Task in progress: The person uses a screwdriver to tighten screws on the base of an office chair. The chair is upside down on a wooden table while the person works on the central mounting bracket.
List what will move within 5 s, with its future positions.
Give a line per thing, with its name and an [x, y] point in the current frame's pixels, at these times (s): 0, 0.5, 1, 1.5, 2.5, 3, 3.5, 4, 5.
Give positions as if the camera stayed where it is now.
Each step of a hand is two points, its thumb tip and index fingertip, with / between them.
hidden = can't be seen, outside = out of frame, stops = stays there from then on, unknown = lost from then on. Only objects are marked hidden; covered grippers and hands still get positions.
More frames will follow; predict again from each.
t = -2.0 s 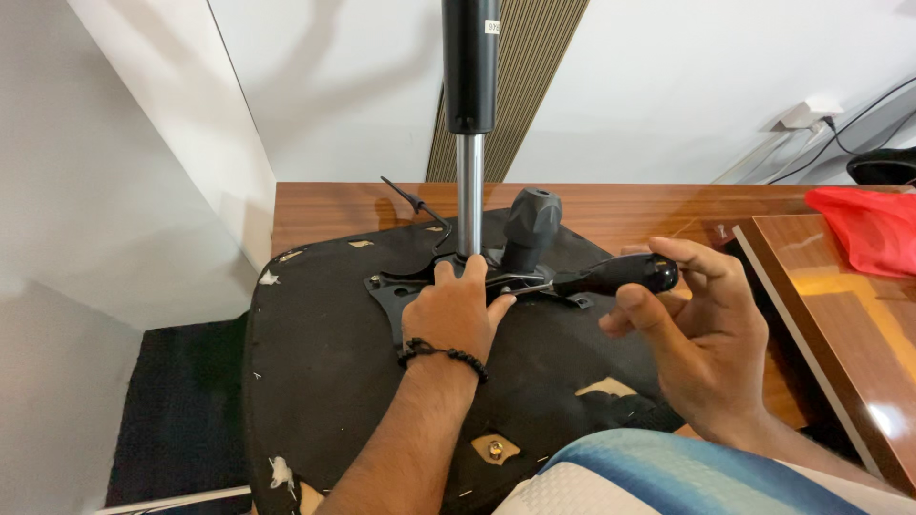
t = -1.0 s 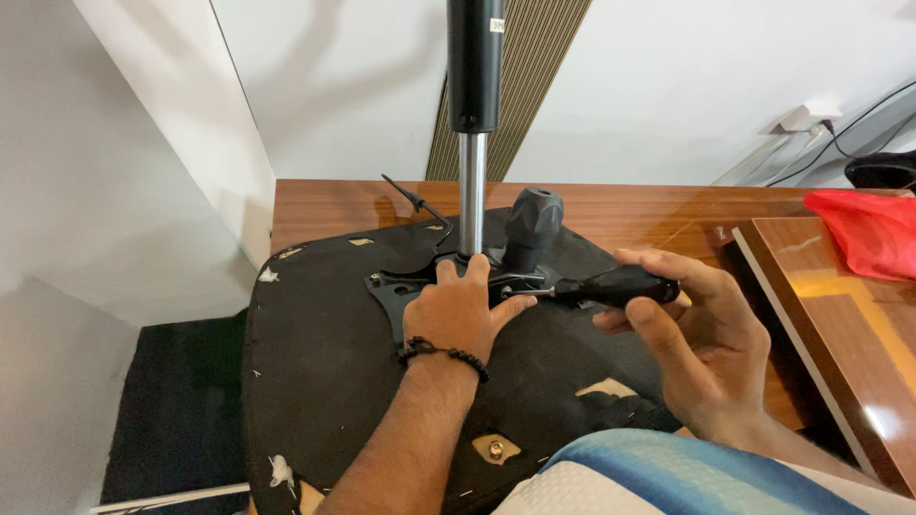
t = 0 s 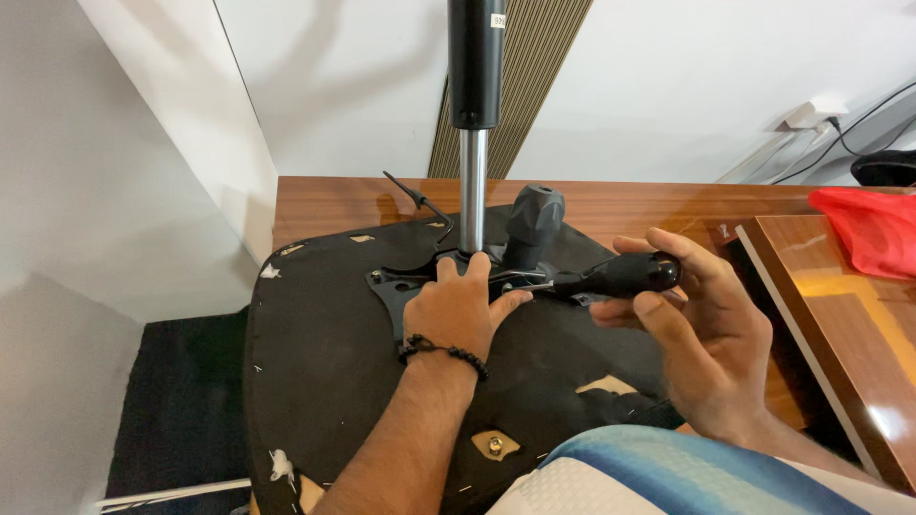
right hand: [652, 299]/[660, 238] [629, 301]/[666, 241] [622, 299]/[657, 255] [654, 295]/[639, 250] [634, 285]/[661, 252] [637, 280]/[687, 247] [634, 277]/[666, 238] [636, 296]/[651, 242] [630, 274]/[667, 225]

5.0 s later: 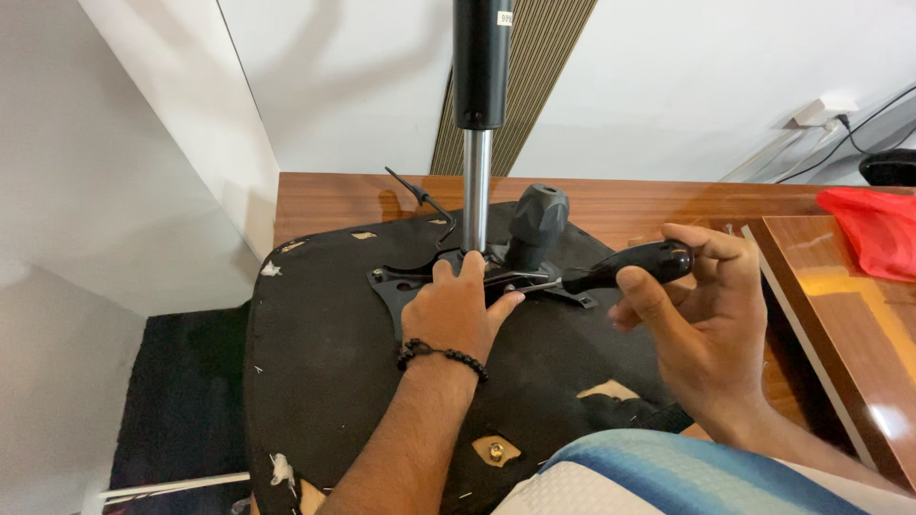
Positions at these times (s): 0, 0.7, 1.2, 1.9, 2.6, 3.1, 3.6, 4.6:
black-handled screwdriver: [617, 270] [611, 289] [610, 271] [612, 283] [612, 283] [610, 277] [608, 271] [611, 290]
right hand: [634, 277]/[671, 228] [613, 302]/[663, 263] [643, 291]/[656, 237] [631, 285]/[660, 252] [635, 284]/[676, 252] [637, 285]/[667, 243] [652, 290]/[663, 240] [628, 289]/[674, 265]

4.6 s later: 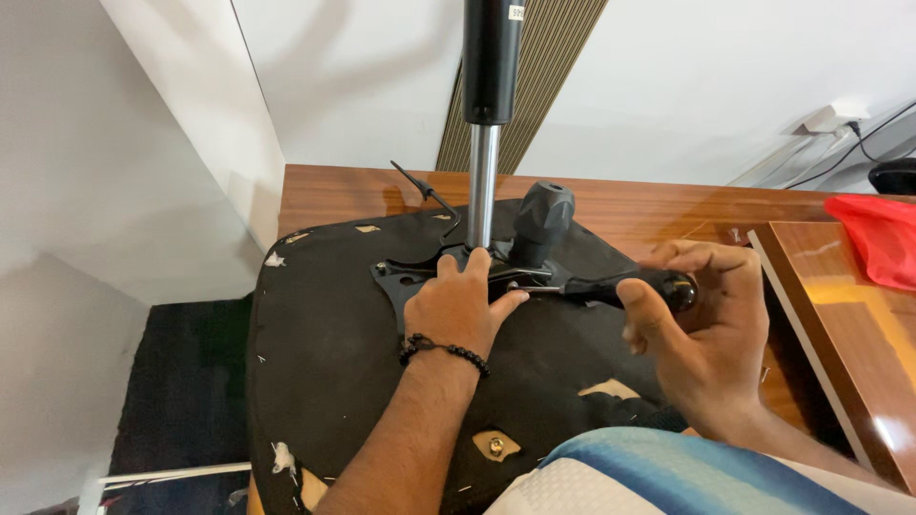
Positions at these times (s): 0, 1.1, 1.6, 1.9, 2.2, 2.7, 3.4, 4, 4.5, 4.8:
black-handled screwdriver: [618, 290] [629, 291] [627, 285] [617, 279] [614, 275] [614, 274] [603, 271] [612, 275] [646, 266] [685, 262]
black office chair: [479, 285] [479, 285] [479, 285] [479, 285] [479, 285] [479, 285] [479, 285] [476, 289] [492, 302] [499, 309]
left hand: [525, 298]/[478, 263] [524, 299]/[471, 269] [527, 301]/[472, 267] [525, 300]/[471, 272] [522, 298]/[473, 273] [516, 295]/[470, 278] [487, 304]/[456, 271] [488, 296]/[461, 266] [502, 313]/[463, 300] [515, 316]/[469, 305]
right hand: [636, 290]/[683, 266] [641, 288]/[641, 256] [620, 290]/[656, 252] [643, 294]/[657, 240] [633, 286]/[653, 239] [637, 280]/[665, 253] [619, 292]/[645, 238] [623, 293]/[648, 243] [667, 278]/[692, 220] [710, 269]/[734, 207]

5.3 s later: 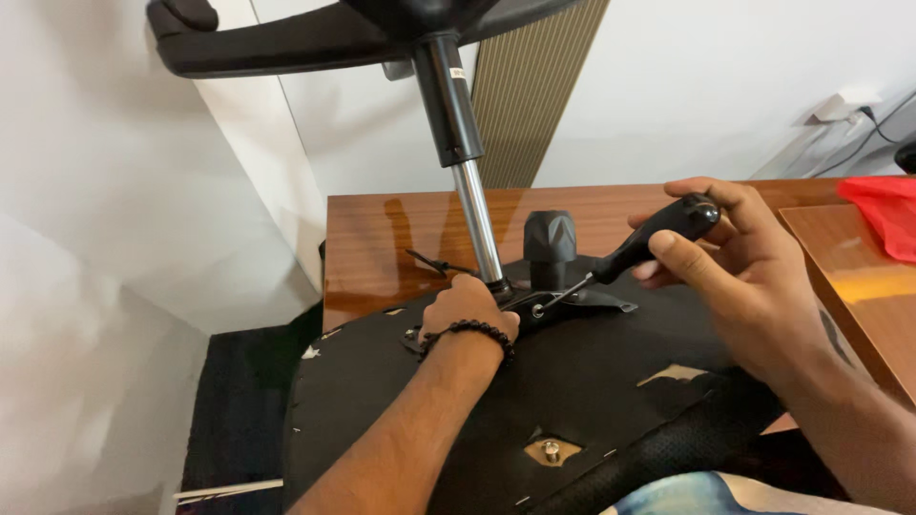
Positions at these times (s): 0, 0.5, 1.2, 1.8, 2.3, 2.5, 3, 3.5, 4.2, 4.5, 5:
black-handled screwdriver: [640, 246] [650, 247] [650, 274] [650, 268] [655, 261] [654, 252] [661, 244] [658, 257] [663, 256] [660, 248] [665, 243]
left hand: [516, 320]/[476, 304] [560, 280]/[558, 272] [578, 302]/[572, 303] [571, 308]/[560, 316] [572, 307]/[558, 320] [585, 295]/[566, 311] [601, 296]/[566, 307] stops
right hand: [668, 241]/[672, 189] [686, 261]/[671, 211] [671, 306]/[653, 253] [661, 284]/[667, 240] [665, 272]/[671, 229] [662, 257]/[668, 218] [701, 234]/[720, 187] [711, 262]/[696, 204] [681, 247]/[721, 223] [693, 258]/[690, 190] [699, 251]/[698, 191]

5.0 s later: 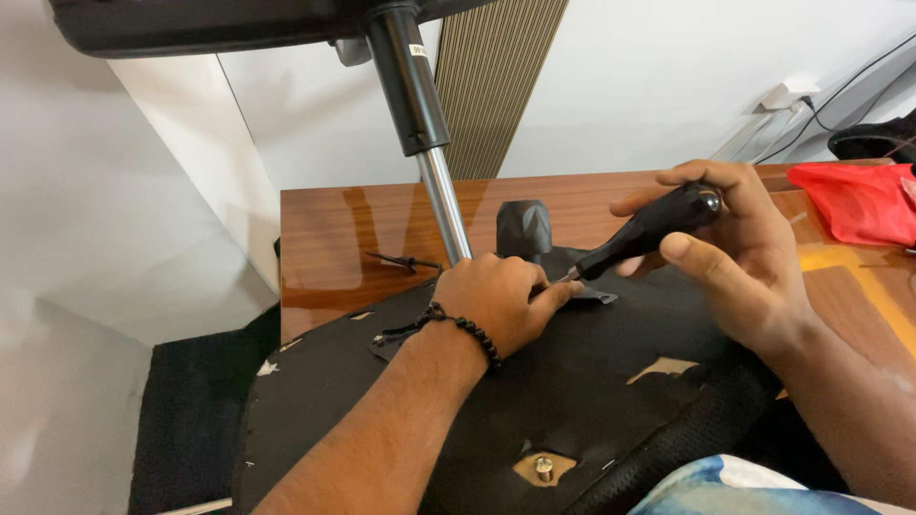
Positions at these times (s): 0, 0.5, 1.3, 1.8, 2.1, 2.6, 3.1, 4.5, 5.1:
black-handled screwdriver: [641, 235] [635, 252] [640, 237] [627, 238] [628, 235] [623, 230] [623, 251] [616, 226] [621, 240]
left hand: [580, 288]/[543, 305] [570, 303]/[542, 309] [569, 293]/[555, 294] [560, 289]/[546, 293] [559, 288]/[537, 299] [563, 299]/[535, 301] [560, 298]/[531, 304] [564, 293]/[537, 303] [564, 286]/[552, 295]
right hand: [676, 243]/[675, 180] [665, 277]/[654, 210] [666, 245]/[675, 161] [674, 248]/[669, 156] [682, 247]/[670, 154] [637, 228]/[664, 176] [633, 263]/[659, 213] [644, 222]/[642, 172] [673, 243]/[626, 196]

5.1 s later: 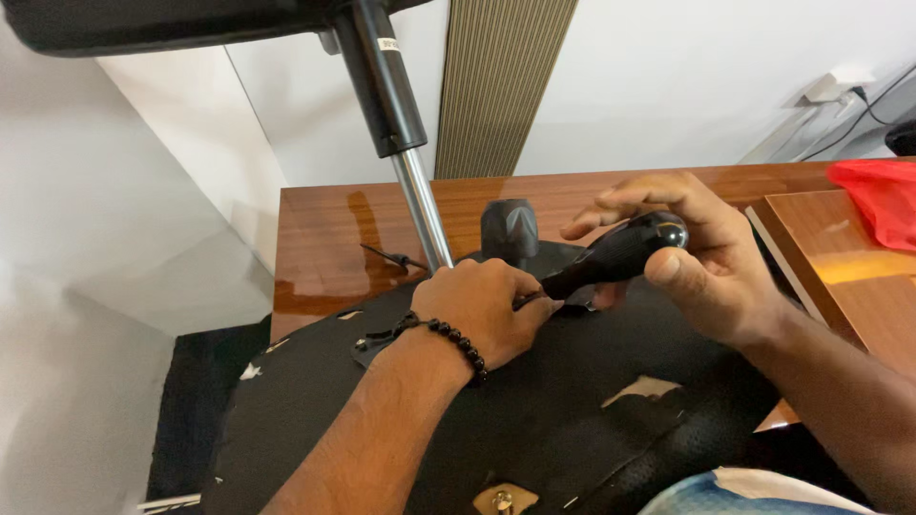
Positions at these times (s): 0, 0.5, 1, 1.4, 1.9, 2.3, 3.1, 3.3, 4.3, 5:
black-handled screwdriver: [610, 260] [616, 257] [615, 249] [615, 238] [615, 252] [616, 259] [616, 257] [614, 264] [605, 263] [601, 251]
right hand: [667, 268]/[618, 209] [692, 236]/[628, 237] [685, 243]/[624, 214] [681, 236]/[625, 189] [660, 248]/[658, 219] [634, 276]/[625, 222] [593, 308]/[586, 253] [579, 308]/[562, 270] [570, 315]/[555, 282] [581, 298]/[553, 266]

